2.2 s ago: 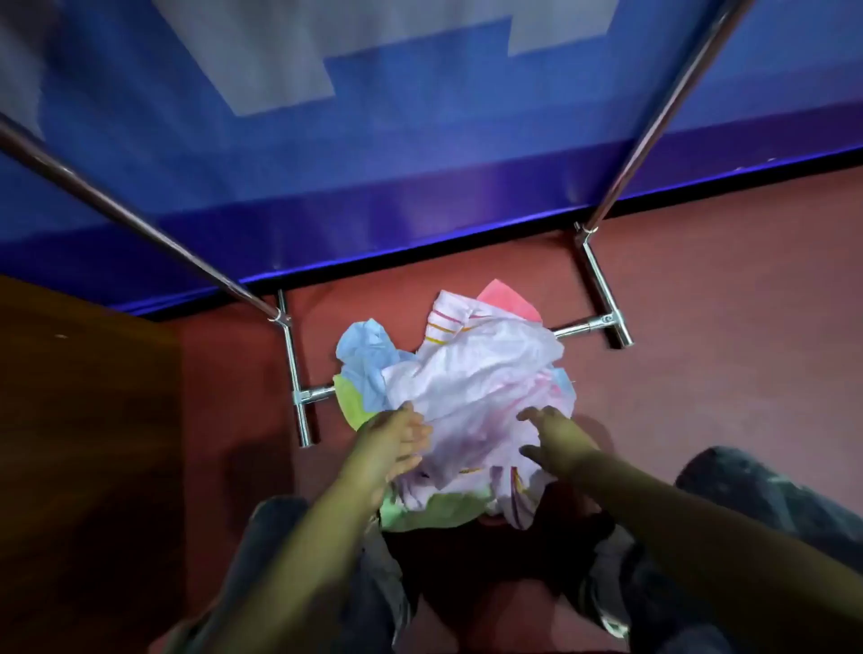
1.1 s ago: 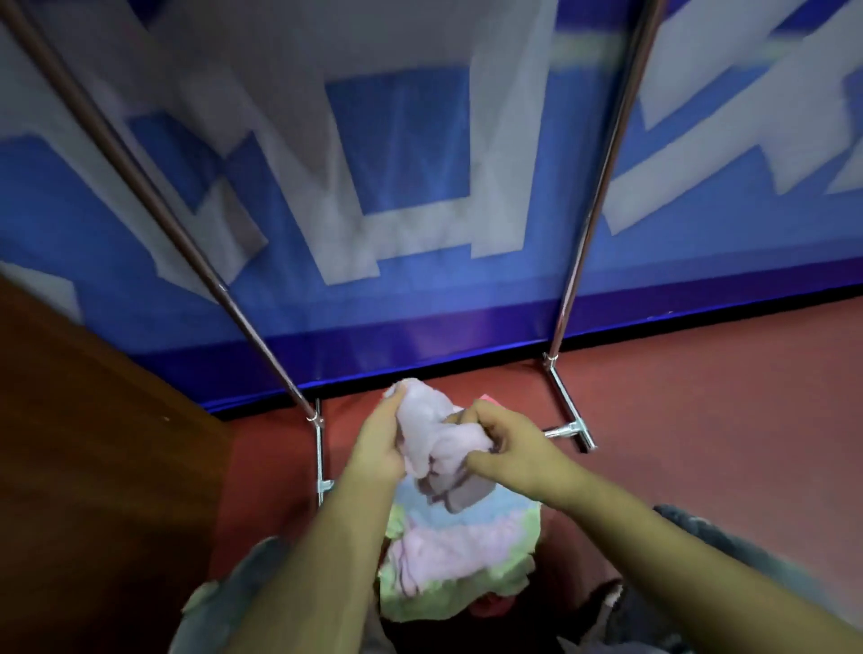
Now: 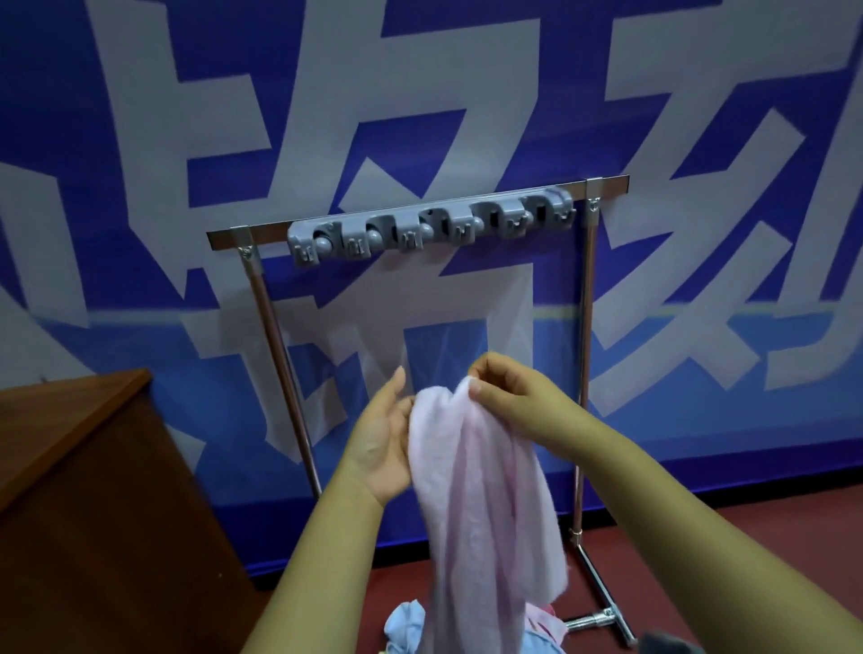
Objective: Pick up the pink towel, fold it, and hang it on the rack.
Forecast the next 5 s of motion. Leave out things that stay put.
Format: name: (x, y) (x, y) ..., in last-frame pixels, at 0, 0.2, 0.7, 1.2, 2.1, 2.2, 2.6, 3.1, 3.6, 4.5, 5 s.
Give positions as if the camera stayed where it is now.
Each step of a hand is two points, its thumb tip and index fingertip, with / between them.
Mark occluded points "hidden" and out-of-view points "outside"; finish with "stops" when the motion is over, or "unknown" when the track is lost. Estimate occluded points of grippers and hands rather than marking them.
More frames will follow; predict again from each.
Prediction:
pink towel with striped ends: (483, 519) (480, 519) (461, 488) (487, 516) (455, 504) (443, 504) (463, 480) (477, 501) (469, 529) (472, 518) (488, 508)
left hand: (413, 370)/(461, 396) (447, 377)/(476, 392) (427, 362)/(436, 369) (433, 390)/(443, 375) (312, 351)/(310, 344) (307, 358)/(304, 353) (281, 366)/(279, 365) (358, 386)/(357, 383) (455, 390)/(457, 386) (455, 424)/(453, 403) (453, 481)/(444, 460)
right hand: (467, 382)/(468, 391) (449, 400)/(448, 406) (467, 408)/(465, 410) (467, 375)/(472, 384) (549, 402)/(560, 404) (564, 396)/(567, 400) (586, 346)/(595, 360) (547, 356)/(534, 356) (462, 387)/(453, 386) (476, 391)/(465, 379) (497, 373)/(485, 359)

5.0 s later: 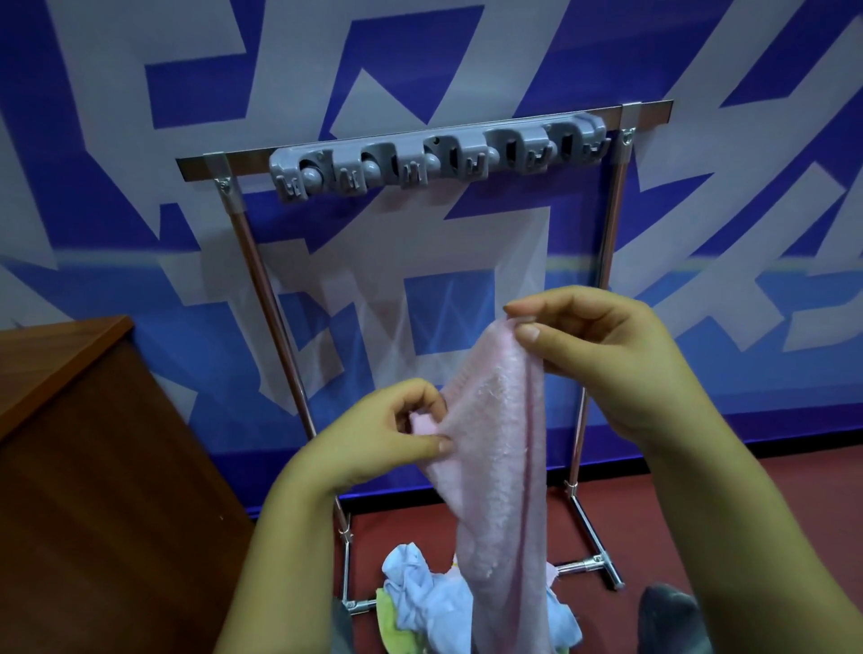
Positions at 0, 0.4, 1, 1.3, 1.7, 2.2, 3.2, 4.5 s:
pink towel with striped ends: (499, 485) (505, 467) (482, 436) (472, 451) (492, 483) (498, 481) (497, 494) (479, 504)
left hand: (459, 452)/(448, 426) (408, 406)/(398, 388) (377, 327)/(374, 312) (370, 320)/(367, 306) (403, 339)/(398, 342) (489, 335)/(483, 333) (470, 356)/(502, 341) (489, 359)/(476, 288)
right hand: (516, 332)/(504, 314) (562, 311)/(561, 294) (575, 306)/(578, 280) (594, 295)/(587, 271) (547, 327)/(544, 318) (499, 338)/(500, 327) (498, 354)/(500, 325) (486, 345)/(488, 314)

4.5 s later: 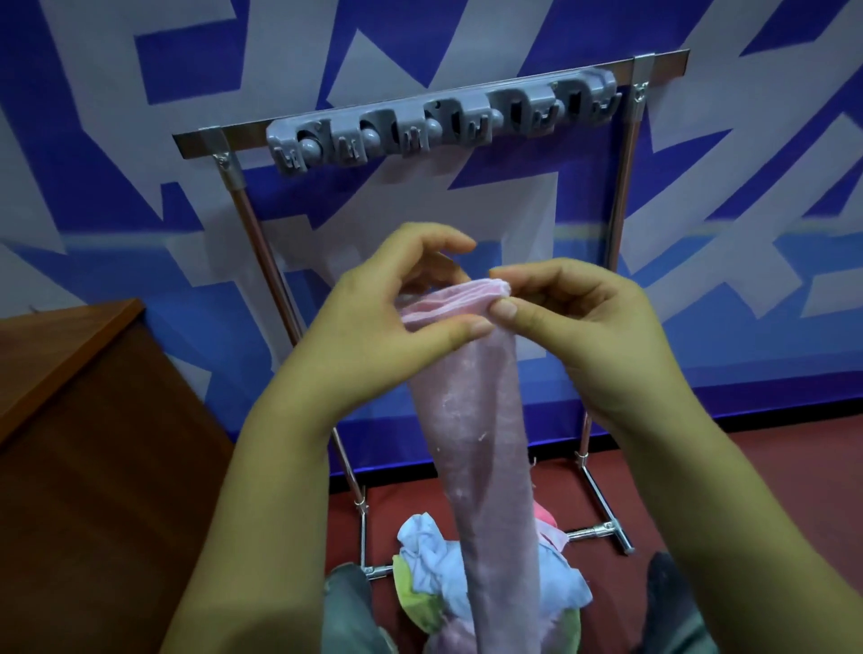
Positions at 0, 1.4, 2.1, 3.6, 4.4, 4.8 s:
pink towel with striped ends: (485, 465) (464, 389) (441, 355) (461, 441) (462, 444) (476, 434)
left hand: (493, 322)/(479, 250) (432, 173)/(428, 112) (395, 143)/(387, 90) (427, 386)/(407, 324) (466, 409)/(465, 362) (448, 321)/(455, 270)
right hand: (490, 309)/(492, 276) (500, 416)/(475, 417) (482, 386)/(484, 401) (485, 367)/(471, 337) (510, 311)/(489, 255) (529, 328)/(538, 243)

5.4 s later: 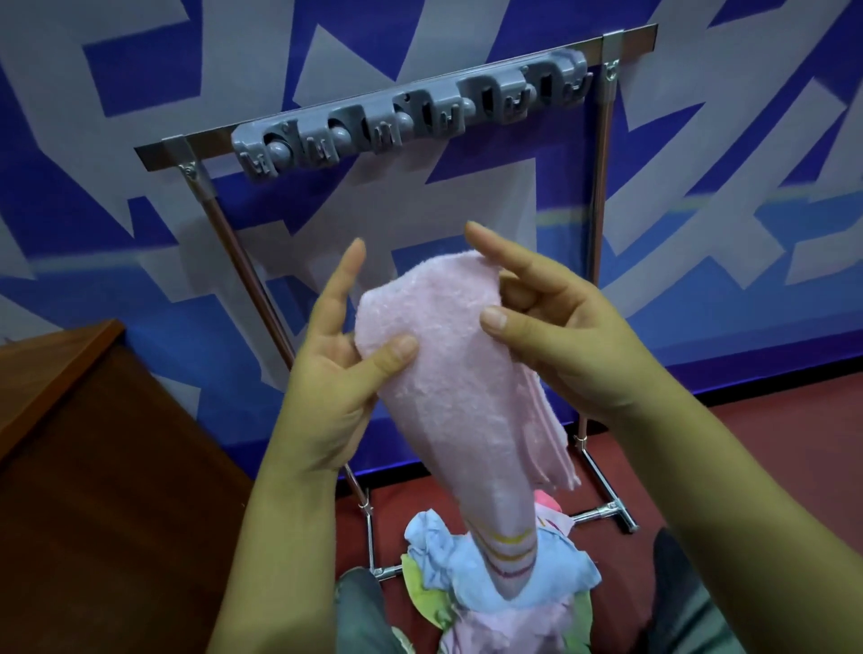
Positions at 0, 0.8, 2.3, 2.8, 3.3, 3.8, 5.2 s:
pink towel with striped ends: (465, 405) (463, 396) (350, 351) (239, 196) (212, 142) (257, 189) (264, 231)
left hand: (416, 347)/(367, 242) (417, 296)/(391, 219) (247, 202)/(230, 174) (284, 186)/(192, 154) (195, 160)/(196, 121) (208, 180)/(237, 134) (215, 236)/(276, 248)
right hand: (474, 321)/(462, 234) (468, 298)/(451, 242) (292, 198)/(256, 203) (124, 16)/(155, 74) (257, 29)/(235, 9) (338, 183)/(315, 163) (319, 292)/(275, 260)

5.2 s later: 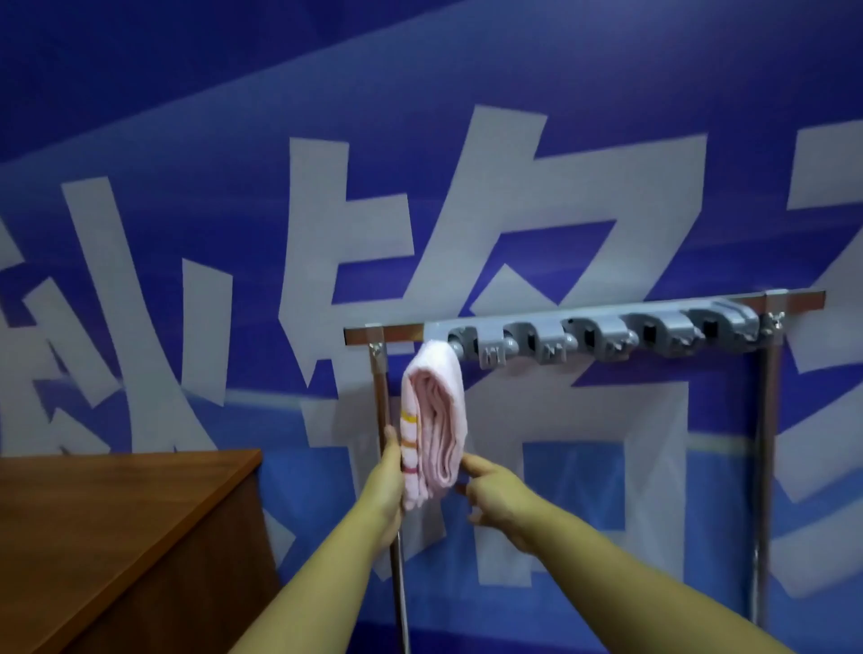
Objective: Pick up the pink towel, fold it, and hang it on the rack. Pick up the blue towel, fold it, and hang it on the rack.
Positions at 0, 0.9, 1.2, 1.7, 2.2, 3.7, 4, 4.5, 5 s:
pink towel with striped ends: (431, 421) hidden hidden hidden hidden (457, 445) stops
left hand: (396, 422)/(436, 437) outside outside outside outside (515, 476)/(529, 486) (481, 476)/(490, 482) (444, 442)/(449, 442) (418, 471)/(421, 471)
right hand: (472, 494)/(436, 451) outside outside outside outside (692, 529)/(708, 519) (771, 550)/(781, 564) (735, 577)/(764, 570) (815, 535)/(827, 552)

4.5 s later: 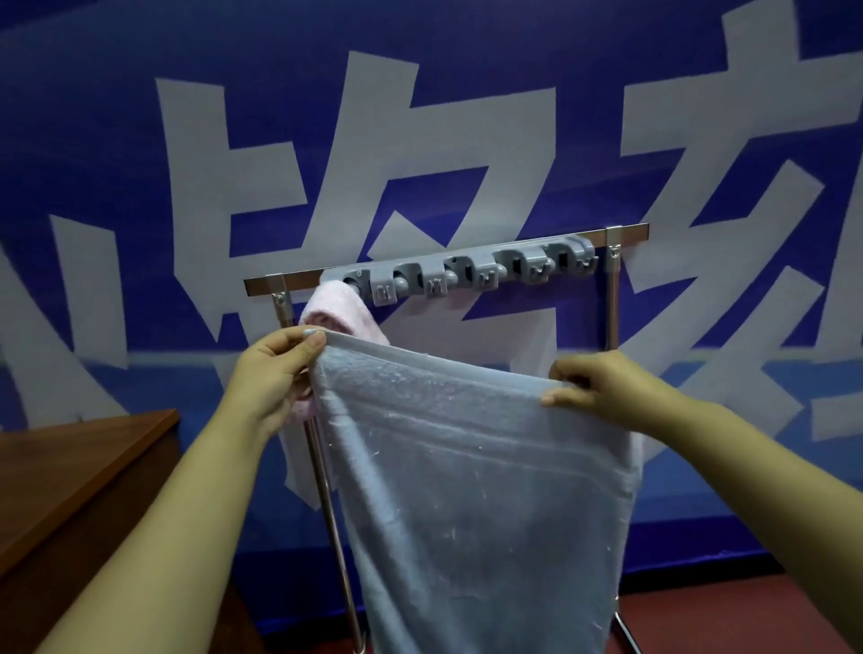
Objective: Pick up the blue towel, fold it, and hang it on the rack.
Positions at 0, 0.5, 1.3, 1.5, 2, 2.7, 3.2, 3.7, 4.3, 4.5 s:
light blue towel: (479, 506) (472, 554) (498, 588) (499, 607) (513, 637) (505, 580) (540, 592) (533, 570) (505, 565) (512, 615)
left hand: (322, 337)/(324, 334) (301, 365)/(302, 362) (405, 447)/(405, 450) (467, 462)/(462, 462) (487, 483)/(496, 473) (496, 531)/(480, 506) (479, 561)/(474, 519) (425, 463)/(423, 449) (400, 467)/(387, 449) (413, 477)/(402, 468)
right hand: (534, 401)/(561, 399) (590, 367)/(596, 377) (554, 435)/(539, 435) (509, 453)/(494, 462) (497, 463)/(479, 462) (518, 445)/(503, 453) (557, 418)/(541, 422) (593, 421)/(577, 421) (601, 432)/(577, 427) (572, 455)/(564, 460)

